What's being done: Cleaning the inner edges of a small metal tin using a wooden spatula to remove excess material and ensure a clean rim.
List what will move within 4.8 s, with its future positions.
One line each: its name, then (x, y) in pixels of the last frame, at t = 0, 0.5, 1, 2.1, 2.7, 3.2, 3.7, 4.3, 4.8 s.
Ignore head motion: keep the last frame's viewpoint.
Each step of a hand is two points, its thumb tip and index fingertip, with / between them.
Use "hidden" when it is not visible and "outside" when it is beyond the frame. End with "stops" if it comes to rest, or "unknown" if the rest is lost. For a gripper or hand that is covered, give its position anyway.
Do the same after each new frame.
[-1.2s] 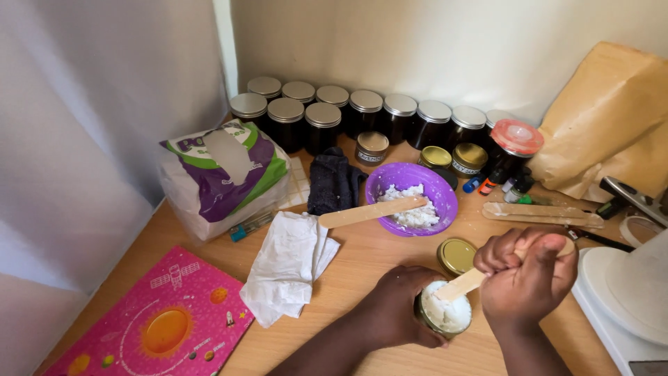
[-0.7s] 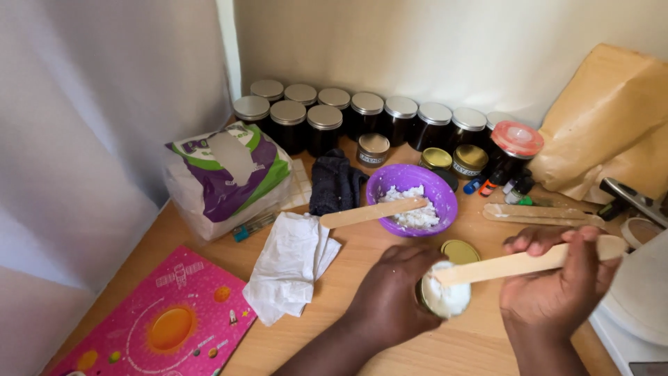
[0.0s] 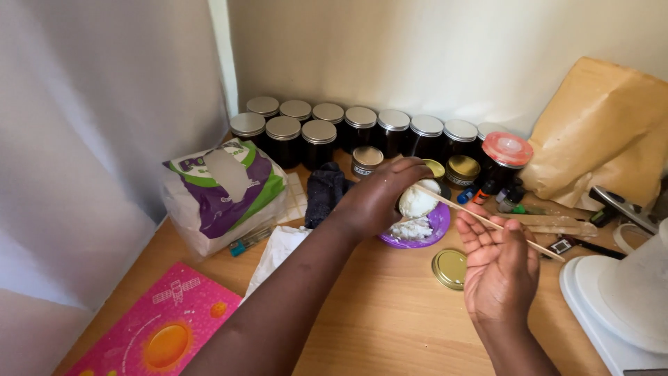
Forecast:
small open gold metal tin: (419, 198) hidden hidden (426, 166) (425, 291) (407, 305) stops
wooden spatula: (488, 222) (478, 235) (486, 233) (449, 246) (484, 240) (437, 237) (405, 250) (400, 252) (438, 237)
left hand: (396, 211)/(433, 175) (405, 186)/(449, 179) (412, 193)/(451, 184) (385, 181)/(440, 159) (427, 326)/(418, 270) (367, 224)/(373, 253) (326, 217)/(350, 225) (345, 221)/(372, 235) (334, 218)/(356, 225)
right hand: (514, 221)/(494, 221) (481, 234)/(480, 234) (483, 235)/(486, 234) (447, 255)/(448, 246) (492, 249)/(500, 239) (438, 261)/(422, 239) (414, 280)/(393, 272) (405, 284)/(387, 270) (440, 257)/(423, 251)

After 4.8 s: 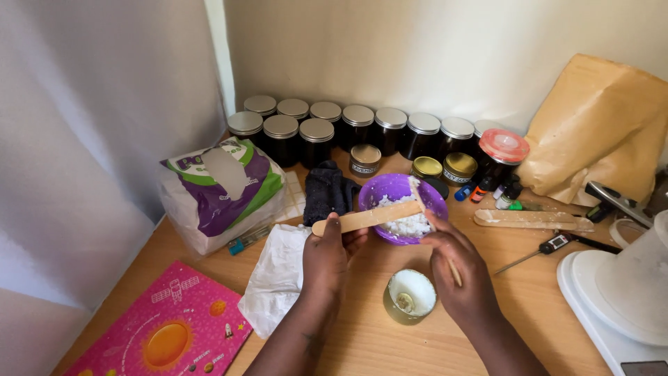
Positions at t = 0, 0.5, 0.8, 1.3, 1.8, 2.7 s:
wooden spatula: (435, 232) (461, 229) (466, 231) (479, 239) (482, 233) (469, 237)
wooden spatula: (368, 217) (389, 223) (383, 223) (378, 221) (368, 218) (379, 225)
left hand: (332, 214)/(354, 221) (364, 218)/(384, 232) (358, 218)/(377, 215) (350, 217)/(370, 215) (335, 214)/(359, 216) (348, 220)/(365, 212)
right hand: (438, 251)/(420, 245) (469, 232)/(465, 233) (474, 234)/(467, 235) (487, 241)/(482, 244) (499, 236)/(487, 235) (475, 238)/(465, 236)

